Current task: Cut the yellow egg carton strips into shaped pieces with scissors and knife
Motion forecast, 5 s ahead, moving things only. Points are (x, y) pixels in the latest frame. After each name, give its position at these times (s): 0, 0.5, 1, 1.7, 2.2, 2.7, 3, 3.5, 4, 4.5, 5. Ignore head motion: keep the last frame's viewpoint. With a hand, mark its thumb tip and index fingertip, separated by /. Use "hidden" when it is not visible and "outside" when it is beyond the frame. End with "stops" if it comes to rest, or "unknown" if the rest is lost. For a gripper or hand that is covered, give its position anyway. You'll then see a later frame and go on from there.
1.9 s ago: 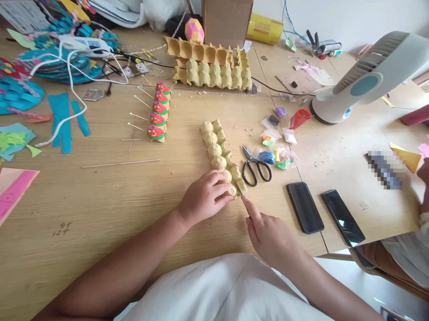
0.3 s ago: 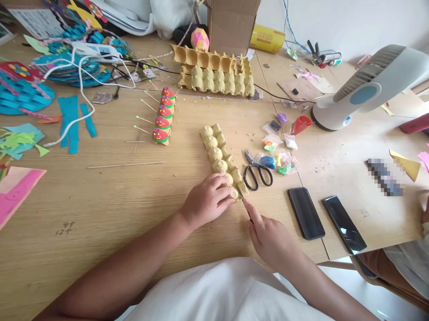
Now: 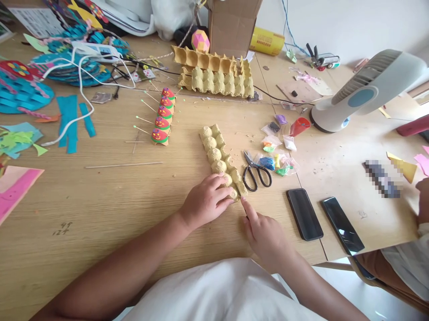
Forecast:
small thin knife: (240, 195) (240, 186) (233, 183) (233, 182) (231, 179) (232, 180) (231, 180) (229, 176) (233, 182) (229, 176) (233, 181)
left hand: (232, 198)/(234, 192) (227, 192)/(229, 178) (226, 189)/(226, 175) (226, 190)/(225, 182) (226, 190)/(224, 182) (226, 190)/(224, 184) (227, 190)/(224, 185) (227, 191)/(226, 174) stops
right hand: (250, 220)/(243, 200) (249, 209)/(243, 188) (243, 203)/(238, 184) (243, 204)/(238, 183) (243, 203)/(237, 183) (241, 201)/(235, 181) (242, 201)/(235, 182) (240, 199)/(235, 181) (242, 202)/(235, 183) stops

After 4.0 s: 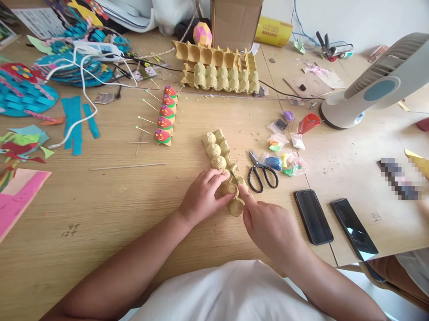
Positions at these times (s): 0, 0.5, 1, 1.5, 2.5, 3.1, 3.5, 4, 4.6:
left hand: (231, 192)/(229, 175) (231, 192)/(229, 176) (232, 193)/(230, 177) (232, 193)/(230, 177) (232, 193)/(230, 177) (232, 193)/(230, 177) (233, 194)/(230, 178) (222, 177)/(226, 165) (221, 176)/(228, 167)
right hand: (247, 204)/(239, 184) (246, 202)/(240, 183) (248, 204)/(242, 184) (250, 206)/(242, 185) (252, 208)/(243, 186) (251, 206)/(241, 185) (251, 205)/(241, 184) (250, 198)/(244, 176) (245, 199)/(238, 178)

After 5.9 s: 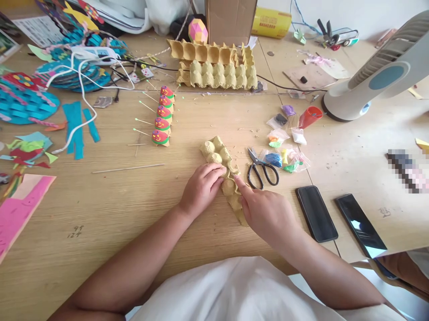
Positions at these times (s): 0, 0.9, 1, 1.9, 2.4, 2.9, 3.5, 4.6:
small thin knife: (233, 175) (237, 181) (233, 175) (239, 182) (235, 177) (240, 184) (241, 188) (236, 179)
right hand: (248, 199)/(239, 179) (250, 206)/(240, 184) (250, 204)/(240, 182) (253, 206)/(242, 183) (256, 207)/(242, 182) (260, 218)/(245, 190) (261, 221)/(248, 192) (256, 211)/(242, 184)

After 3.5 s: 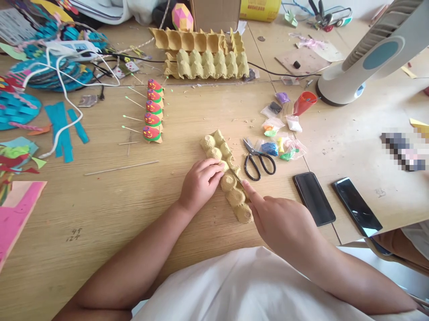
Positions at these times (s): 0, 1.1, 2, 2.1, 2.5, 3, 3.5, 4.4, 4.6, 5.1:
small thin knife: (238, 178) (233, 170) (235, 173) (233, 170) (232, 169) (236, 175) (232, 170) (236, 173) (237, 174) (241, 181)
right hand: (259, 209)/(245, 182) (253, 200)/(238, 175) (254, 200)/(240, 174) (254, 200)/(240, 175) (256, 201)/(241, 174) (254, 202)/(241, 176) (255, 200)/(242, 175) (261, 205)/(242, 177) (261, 203)/(243, 176) (261, 204)/(246, 179)

